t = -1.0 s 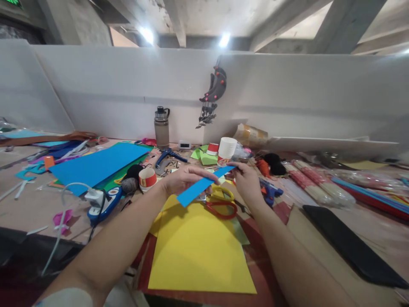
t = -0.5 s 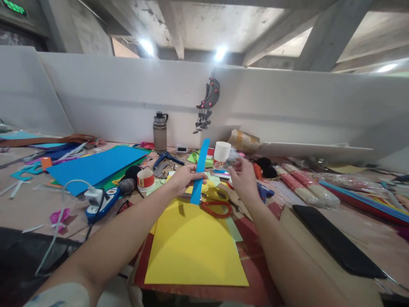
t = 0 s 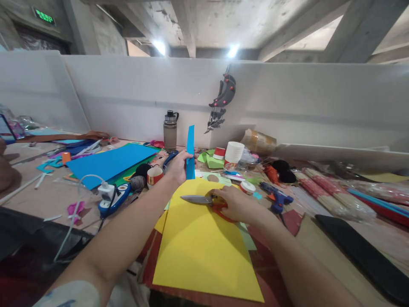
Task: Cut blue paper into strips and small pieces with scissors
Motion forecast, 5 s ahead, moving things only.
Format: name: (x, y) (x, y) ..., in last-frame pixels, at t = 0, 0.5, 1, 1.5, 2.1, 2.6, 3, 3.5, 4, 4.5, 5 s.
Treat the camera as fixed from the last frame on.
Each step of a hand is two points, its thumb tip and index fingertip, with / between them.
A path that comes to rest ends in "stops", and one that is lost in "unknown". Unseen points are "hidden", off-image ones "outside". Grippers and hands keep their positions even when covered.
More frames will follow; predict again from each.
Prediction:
long blue paper strip: (190, 153) (177, 136) (179, 140) (182, 141) (182, 141) (182, 140) (182, 140) (182, 140) (183, 139) (185, 141) (190, 144)
scissors with red and yellow handles: (213, 201) (233, 178) (222, 183) (218, 183) stops
left hand: (195, 154)/(195, 150) (192, 143)/(185, 144) (191, 144)/(186, 147) (193, 145)/(190, 149) (193, 146)/(189, 148) (194, 146)/(189, 148) (194, 145)/(189, 148) (195, 145)/(191, 149) (198, 147)/(194, 153) (198, 148)/(194, 153) (201, 150)/(197, 156)
right hand: (222, 207)/(211, 194) (226, 186)/(220, 170) (214, 188)/(214, 186) (210, 186)/(215, 192) (212, 185)/(215, 193) (212, 185)/(214, 191) (211, 185)/(217, 192) (209, 186)/(216, 194) (209, 189)/(215, 193) stops

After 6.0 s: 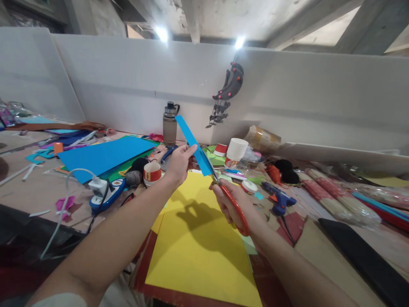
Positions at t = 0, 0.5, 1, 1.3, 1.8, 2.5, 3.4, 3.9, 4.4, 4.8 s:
long blue paper strip: (194, 144) (190, 137) (196, 141) (199, 145) (199, 146) (199, 146) (197, 149) (203, 154) stops
left hand: (201, 145)/(197, 151) (202, 146)/(197, 152) (205, 148)/(199, 155) (206, 152)/(202, 158) (206, 153)/(203, 159) (208, 153)/(205, 159) (204, 149)/(198, 154) (210, 155)/(205, 158) stops
right hand: (210, 187)/(213, 193) (214, 182)/(215, 191) (215, 182)/(216, 193) (216, 182)/(217, 195) (212, 183)/(217, 192) (213, 183)/(217, 193) (216, 194)/(217, 194) stops

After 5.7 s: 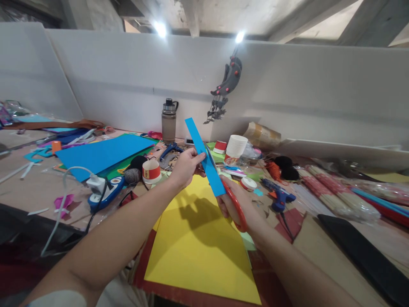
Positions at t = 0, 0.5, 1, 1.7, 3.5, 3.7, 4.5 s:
long blue paper strip: (203, 155) (203, 156) (205, 156) (207, 159) (210, 166) stops
scissors with red and yellow handles: (222, 182) (223, 182) (223, 183) (224, 183) (225, 191) stops

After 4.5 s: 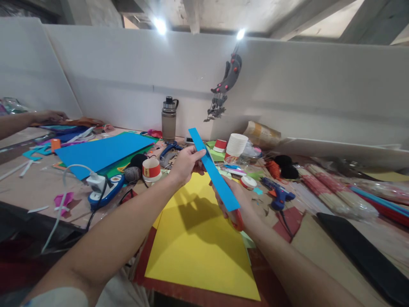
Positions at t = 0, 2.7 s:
long blue paper strip: (211, 167) (215, 188)

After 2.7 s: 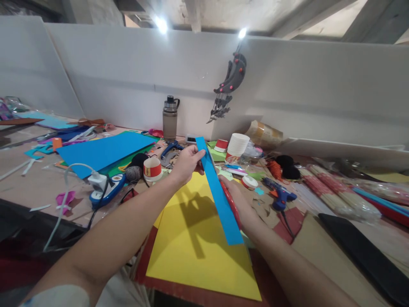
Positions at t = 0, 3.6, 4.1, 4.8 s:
long blue paper strip: (216, 188) (214, 196) (180, 172) (185, 185)
scissors with red and yellow handles: hidden (233, 178) (217, 192) (208, 204)
large yellow paper sheet: (200, 227) (200, 227) (200, 227) (205, 249)
left hand: (207, 150)/(203, 154) (208, 153)/(206, 155) (189, 138)/(187, 138) (199, 154)/(203, 155)

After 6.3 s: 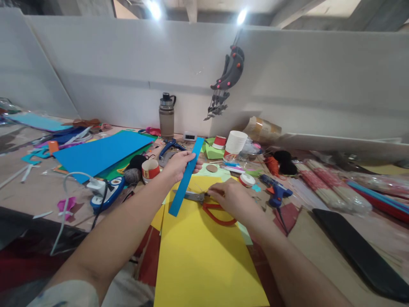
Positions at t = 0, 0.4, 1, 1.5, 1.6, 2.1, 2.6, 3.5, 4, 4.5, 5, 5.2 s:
long blue paper strip: (187, 177) (188, 178) (189, 175) (193, 177) (193, 179) (196, 181) (198, 182) (198, 181) (197, 180) (198, 182) (200, 178) (198, 182)
left hand: (195, 154)/(196, 157) (200, 157)/(200, 160) (200, 157)/(200, 159) (206, 161)/(203, 161) (207, 161)/(206, 161) (210, 162)/(208, 163) (212, 161)/(209, 163) (212, 161)/(211, 164) (211, 160)/(211, 163) (211, 158)/(212, 162) (207, 156)/(209, 165) (207, 157)/(209, 163)
right hand: (211, 191)/(207, 193) (214, 167)/(216, 165) (207, 158)/(209, 157) (214, 148)/(212, 152) (213, 149)/(212, 154) (213, 152)/(214, 154) (215, 152)/(216, 156) (213, 154)/(216, 159) (214, 150)/(213, 156) (213, 151)/(214, 159) (219, 151)/(218, 154) (216, 153)/(215, 155)

